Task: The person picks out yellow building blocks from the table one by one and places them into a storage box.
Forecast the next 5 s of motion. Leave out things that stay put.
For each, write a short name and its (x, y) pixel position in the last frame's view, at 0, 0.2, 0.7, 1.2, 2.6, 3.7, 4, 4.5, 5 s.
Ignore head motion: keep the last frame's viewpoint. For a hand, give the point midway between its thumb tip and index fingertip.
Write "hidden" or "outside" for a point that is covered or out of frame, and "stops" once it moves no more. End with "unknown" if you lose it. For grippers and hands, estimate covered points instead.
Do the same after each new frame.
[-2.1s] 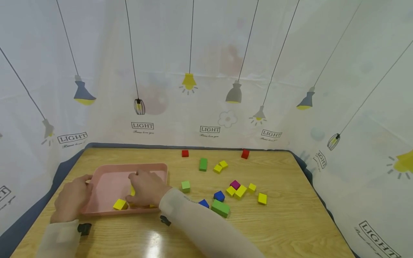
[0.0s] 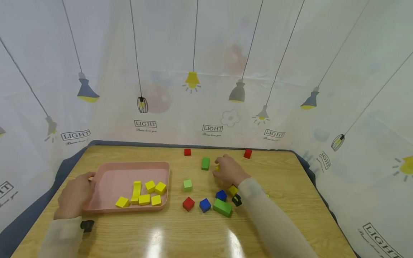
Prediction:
yellow cube block: (217, 168) (217, 168) (218, 168) (220, 168) (212, 168) (165, 173) (161, 174) (159, 178) (159, 178)
right hand: (215, 166) (215, 166) (216, 167) (218, 169) (212, 168) (166, 173) (162, 175) (164, 174) (180, 167)

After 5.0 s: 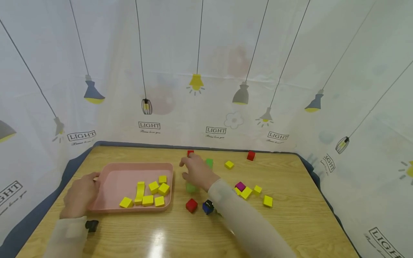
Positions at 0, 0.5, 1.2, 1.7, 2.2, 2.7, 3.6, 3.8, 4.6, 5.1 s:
yellow cube block: (229, 165) (229, 165) (225, 166) (223, 167) (222, 167) (220, 165) (197, 163) (189, 163) (158, 170) (155, 174)
right hand: (183, 168) (204, 163) (220, 165) (223, 167) (222, 168) (217, 165) (196, 162) (188, 163) (159, 169) (151, 171)

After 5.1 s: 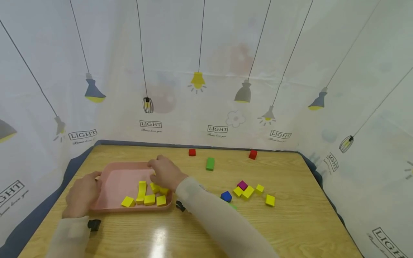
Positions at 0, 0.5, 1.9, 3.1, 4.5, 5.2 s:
right hand: (153, 170) (161, 169) (217, 172) (243, 190) stops

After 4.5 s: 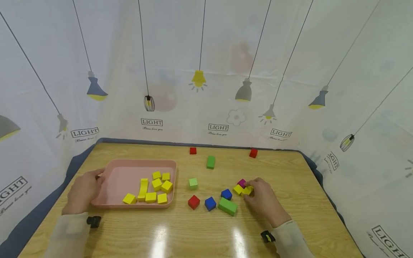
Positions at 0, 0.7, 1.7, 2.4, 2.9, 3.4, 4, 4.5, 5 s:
long yellow block: (248, 191) (247, 188) (211, 179) (173, 172) (144, 175) (134, 183) stops
right hand: (243, 189) (242, 186) (209, 177) (171, 171) (146, 175) (137, 181) (135, 182) (143, 180) (161, 179)

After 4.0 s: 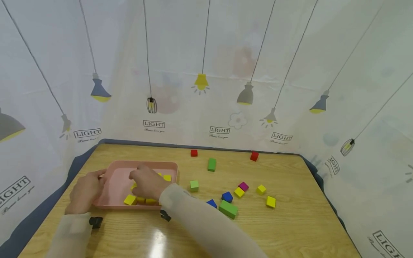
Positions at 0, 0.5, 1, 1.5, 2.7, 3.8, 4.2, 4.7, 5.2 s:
yellow cube block: (239, 192) (239, 192) (239, 192) (239, 192) (239, 192) (239, 193) (239, 193) (238, 192) (233, 185)
right hand: (137, 183) (145, 181) (162, 180) (185, 183) (235, 186) (235, 191) (235, 191) (234, 189) (230, 183)

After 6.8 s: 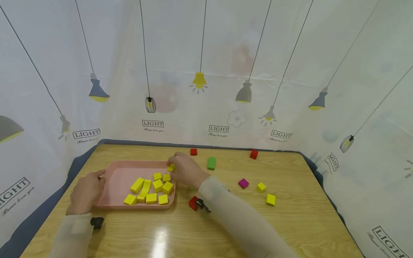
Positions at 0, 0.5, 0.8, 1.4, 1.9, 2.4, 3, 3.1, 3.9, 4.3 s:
right hand: (172, 168) (166, 168) (168, 168) (179, 167) (203, 169) (235, 173) (253, 182) (253, 183) (252, 184) (250, 182)

